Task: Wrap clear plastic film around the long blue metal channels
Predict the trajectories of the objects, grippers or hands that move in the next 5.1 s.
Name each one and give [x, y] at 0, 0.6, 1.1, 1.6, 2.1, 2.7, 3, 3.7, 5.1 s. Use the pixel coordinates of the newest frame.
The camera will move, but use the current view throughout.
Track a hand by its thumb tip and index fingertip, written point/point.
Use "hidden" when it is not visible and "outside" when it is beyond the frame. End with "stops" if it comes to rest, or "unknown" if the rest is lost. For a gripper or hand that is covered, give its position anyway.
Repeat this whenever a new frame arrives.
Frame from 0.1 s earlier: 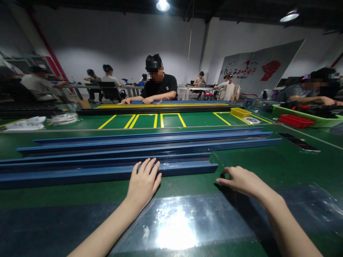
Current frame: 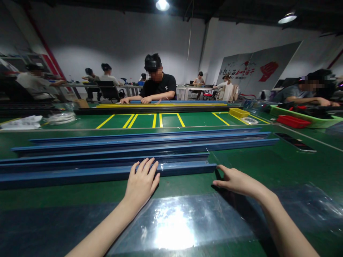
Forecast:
long blue metal channel: [107, 172] [108, 172] [110, 173] [104, 174] [102, 173] stops
clear plastic film sheet: [134, 166] [135, 166] [136, 168] [132, 169] [129, 168] [128, 168] stops
left hand: [157, 173]/[160, 164] [157, 172]/[159, 163] [160, 178]/[168, 167] [161, 179]/[167, 169] [164, 181]/[170, 170] [160, 175]/[161, 168] [161, 177]/[164, 167] [162, 178]/[166, 169] [160, 174]/[161, 161]

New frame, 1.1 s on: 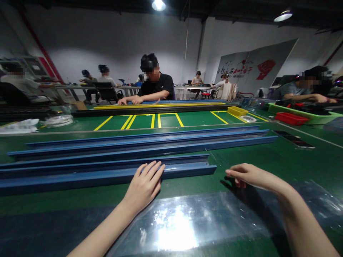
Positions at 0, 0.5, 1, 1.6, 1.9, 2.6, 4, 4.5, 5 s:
long blue metal channel: [107, 176] [101, 176] [99, 176] stops
clear plastic film sheet: [134, 169] [130, 170] [127, 170] [126, 170] [125, 170] [126, 170] [124, 170] stops
left hand: [159, 178]/[167, 167] [160, 179]/[165, 170] [163, 182]/[169, 170] [159, 176]/[159, 169] [160, 178]/[163, 167] [161, 178]/[165, 169] [158, 175]/[159, 162] [161, 180]/[163, 165] [162, 182]/[164, 166]
right hand: [224, 171]/[227, 179] [206, 165]/[207, 165] [193, 172]/[193, 170] [205, 162]/[207, 166] [200, 166]/[203, 170] [198, 167]/[198, 163] stops

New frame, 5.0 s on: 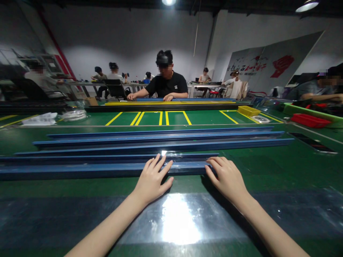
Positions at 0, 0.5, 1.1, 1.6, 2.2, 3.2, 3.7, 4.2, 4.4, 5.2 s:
long blue metal channel: [111, 167] [109, 167] [112, 167] [112, 168] [111, 167] [112, 167] [112, 167] [113, 167] [113, 168] [120, 168]
clear plastic film sheet: [134, 163] [132, 164] [135, 163] [135, 164] [134, 164] [134, 163] [134, 164] [135, 163] [136, 164] [141, 164]
left hand: [171, 178]/[173, 163] [172, 178]/[173, 163] [163, 167]/[161, 163] [150, 168]/[148, 165] [163, 167]/[165, 156] [138, 166]/[143, 156] [167, 167]/[169, 157] [154, 167]/[158, 156] [147, 167]/[152, 156] [185, 165]/[185, 156]
right hand: [207, 166]/[206, 164] [207, 166]/[207, 164] [202, 170]/[200, 164] [203, 170]/[201, 164] [200, 172]/[198, 165] [203, 169]/[201, 163] stops

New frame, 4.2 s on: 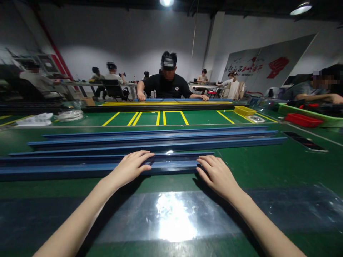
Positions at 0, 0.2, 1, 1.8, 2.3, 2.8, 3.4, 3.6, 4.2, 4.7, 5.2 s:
long blue metal channel: [108, 166] [109, 167] [116, 167] [117, 168] [118, 168] [122, 166] [123, 166] [122, 166] stops
clear plastic film sheet: [131, 163] [132, 163] [137, 163] stops
left hand: [150, 166]/[154, 155] [143, 166]/[148, 156] [181, 164]/[181, 155] [174, 164]/[174, 153] [178, 162]/[178, 153] [184, 170]/[187, 162] [184, 168]/[185, 162] [183, 167]/[185, 162] stops
right hand: [198, 169]/[196, 162] [198, 168]/[197, 162] [199, 167]/[198, 163] [224, 152]/[219, 157] [217, 152]/[215, 157] [217, 151]/[216, 159] [214, 154]/[217, 159] [214, 154]/[217, 159] [215, 154]/[219, 160] [215, 154]/[219, 161] [214, 156]/[216, 158]

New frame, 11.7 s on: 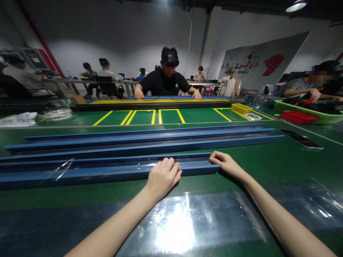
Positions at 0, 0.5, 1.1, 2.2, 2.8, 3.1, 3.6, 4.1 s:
long blue metal channel: [109, 171] [109, 171] [110, 171] [109, 170] [103, 172] [103, 172] [102, 173] [111, 170]
clear plastic film sheet: [132, 166] [130, 166] [130, 166] [129, 165] [124, 167] [124, 167] [123, 168] [131, 165]
right hand: [210, 159]/[213, 162] [210, 159]/[213, 162] [210, 158]/[212, 163] [214, 156]/[214, 161] [192, 169]/[195, 171] [195, 168]/[195, 171] [197, 169]/[199, 171] [220, 165]/[222, 168]

